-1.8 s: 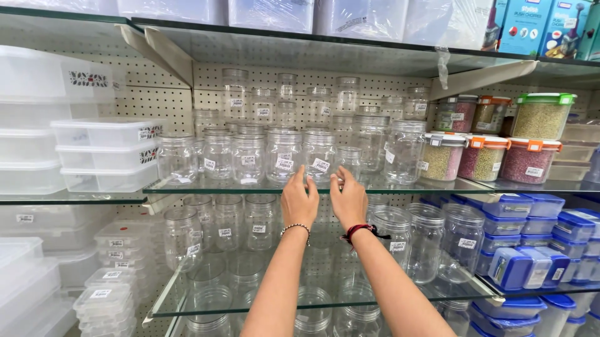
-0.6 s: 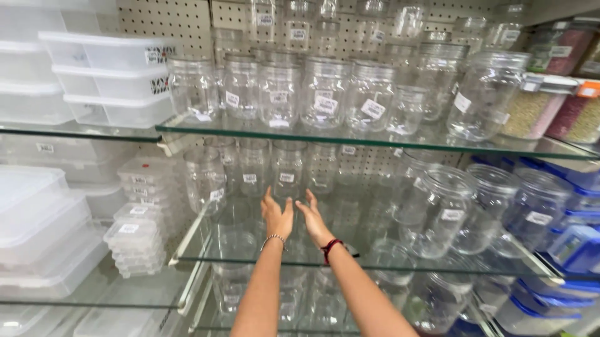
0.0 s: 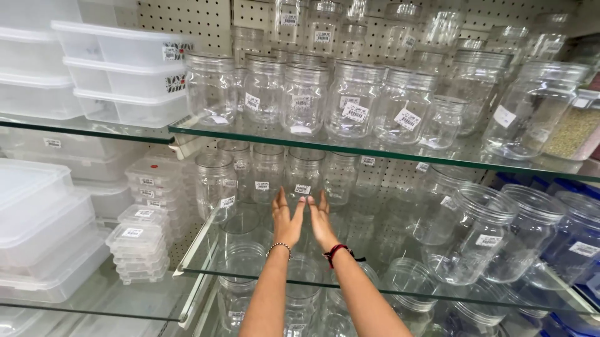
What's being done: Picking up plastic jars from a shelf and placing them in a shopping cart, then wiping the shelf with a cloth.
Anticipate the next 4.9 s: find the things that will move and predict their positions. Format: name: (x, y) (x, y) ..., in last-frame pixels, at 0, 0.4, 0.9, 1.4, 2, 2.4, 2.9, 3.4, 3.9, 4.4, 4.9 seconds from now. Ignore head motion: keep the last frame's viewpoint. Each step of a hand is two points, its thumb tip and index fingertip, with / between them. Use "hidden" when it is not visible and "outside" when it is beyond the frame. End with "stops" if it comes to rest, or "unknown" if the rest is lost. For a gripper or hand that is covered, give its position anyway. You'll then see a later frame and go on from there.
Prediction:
clear plastic jar: (304, 175) (311, 198) (342, 268) outside outside outside hidden hidden hidden hidden hidden
clear plastic jar: (339, 178) (339, 178) (339, 178) (339, 178) (339, 178) (339, 178) (339, 178) (339, 178) (357, 178) (363, 204) outside
left hand: (305, 199)/(279, 186) (292, 212)/(286, 204) (327, 295)/(296, 249) outside outside outside/(346, 319) (350, 210)/(329, 203) (338, 189)/(316, 187) (346, 190)/(332, 187) (356, 235)/(334, 221) outside
right hand: (311, 197)/(323, 190) (321, 216)/(332, 209) (359, 296)/(359, 245) outside outside (373, 325)/(373, 315) (376, 209)/(371, 208) (364, 196)/(369, 192) (363, 191)/(375, 190) (378, 227)/(383, 222) outside

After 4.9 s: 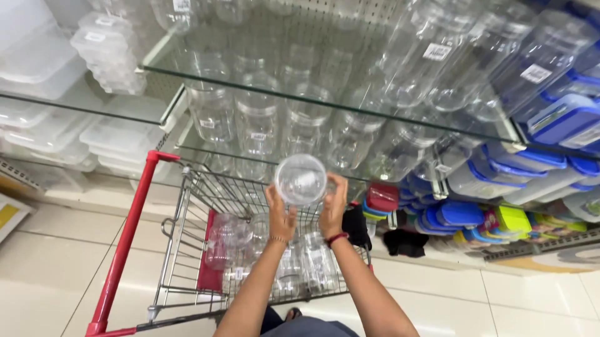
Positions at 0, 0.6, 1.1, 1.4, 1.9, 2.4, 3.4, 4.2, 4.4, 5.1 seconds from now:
clear plastic jar: (301, 183) (306, 231) hidden hidden hidden hidden hidden hidden hidden hidden
clear plastic jar: (174, 11) (174, 11) (174, 11) (174, 11) (174, 11) outside (254, 213) hidden hidden hidden
left hand: (295, 209)/(280, 180) (297, 255)/(286, 234) (270, 137)/(265, 121) (206, 55)/(178, 25) (151, 2)/(139, 19) (175, 8)/(163, 11) (250, 222)/(247, 219) (224, 108)/(223, 101) (194, 22)/(197, 14) (212, 23)/(200, 12)
right hand: (333, 196)/(332, 175) (314, 248)/(321, 237) (308, 132)/(306, 123) (237, 56)/(240, 42) (213, 15)/(222, 13) (229, 9)/(217, 13) (257, 213)/(274, 200) (254, 113)/(255, 107) (228, 33)/(233, 23) (241, 7)/(255, 6)

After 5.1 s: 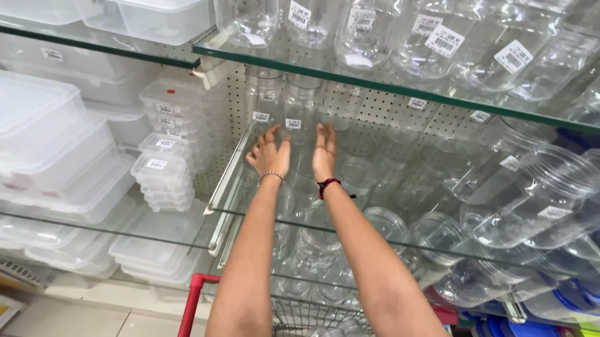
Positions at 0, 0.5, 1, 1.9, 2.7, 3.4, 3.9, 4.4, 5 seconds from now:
clear plastic jar: (300, 109) (316, 127) (331, 194) outside hidden hidden hidden hidden hidden
clear plastic jar: (263, 102) (263, 102) (263, 102) (263, 102) (263, 102) (271, 96) (287, 130) (342, 277) outside
left hand: (289, 138)/(276, 127) (286, 155)/(287, 137) (303, 202)/(285, 169) outside (284, 173)/(260, 149) (265, 111)/(244, 112) (251, 132)/(264, 134) (301, 271)/(298, 230) outside
right hand: (322, 127)/(330, 122) (329, 143)/(335, 135) (346, 195)/(341, 180) outside (315, 181)/(317, 166) (279, 120)/(295, 112) (314, 153)/(311, 143) (347, 261)/(341, 233) outside

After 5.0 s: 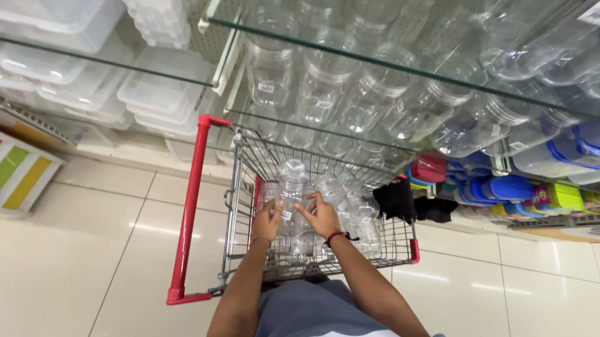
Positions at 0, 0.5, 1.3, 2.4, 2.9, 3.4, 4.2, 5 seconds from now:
clear plastic jar: outside outside outside outside outside (329, 174) (334, 209) hidden
left hand: (283, 203)/(277, 200) (276, 156)/(270, 137) outside outside (373, 41)/(328, 5) (321, 184)/(302, 172) (322, 181)/(314, 160) outside
right hand: (298, 206)/(310, 198) (316, 145)/(321, 157) outside outside (412, 28)/(399, 14) (339, 178)/(351, 163) (343, 160)/(353, 174) outside

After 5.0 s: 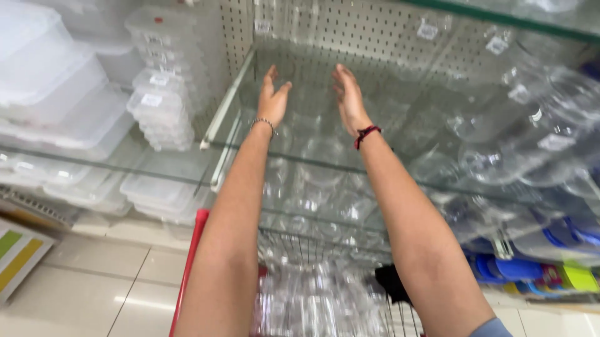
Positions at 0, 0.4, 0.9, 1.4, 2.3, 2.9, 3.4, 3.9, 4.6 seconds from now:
clear plastic jar: (302, 23) (302, 23) (320, 59) (352, 132) (292, 296) (285, 299) hidden hidden hidden
left hand: (287, 84)/(272, 65) (298, 70)/(283, 50) (314, 65)/(297, 61) (339, 148)/(322, 111) (271, 284)/(269, 271) (269, 280)/(270, 265) (270, 169)/(281, 151) (288, 69)/(268, 49) (270, 24)/(249, 18)
right hand: (341, 70)/(339, 66) (337, 55)/(336, 52) (349, 53)/(339, 62) (383, 136)/(372, 107) (283, 283)/(308, 274) (280, 268)/(302, 260) (319, 137)/(313, 145) (320, 51)/(314, 50) (304, 25)/(314, 20)

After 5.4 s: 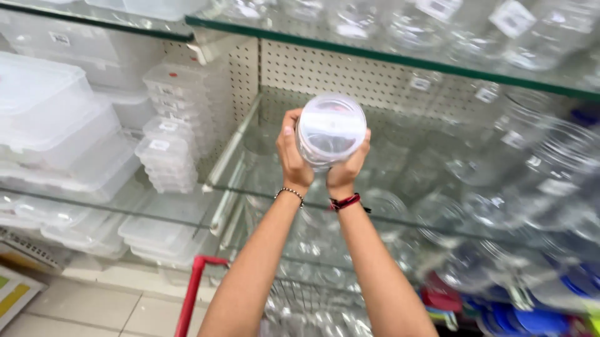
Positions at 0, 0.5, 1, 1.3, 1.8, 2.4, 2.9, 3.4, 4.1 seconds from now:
clear plastic jar: (330, 132) (376, 291) (367, 330) (348, 318) (337, 299) stops
large clear plastic jar: (525, 173) (525, 173) (525, 173) (525, 173) (525, 173) (525, 173) (525, 173) (466, 281) outside
left hand: (283, 127)/(309, 117) (344, 287)/(357, 275) (348, 321)/(339, 308) (344, 324)/(332, 302) (298, 320)/(296, 299) (489, 234)/(487, 205) (491, 204)/(451, 172) (452, 318)/(408, 270) outside/(388, 327)
right hand: (363, 139)/(348, 120) (395, 284)/(379, 269) (389, 303)/(366, 310) (361, 302)/(356, 293) (335, 308)/(322, 295) (540, 238)/(558, 225) (527, 226)/(535, 202) (495, 317)/(480, 280) outside

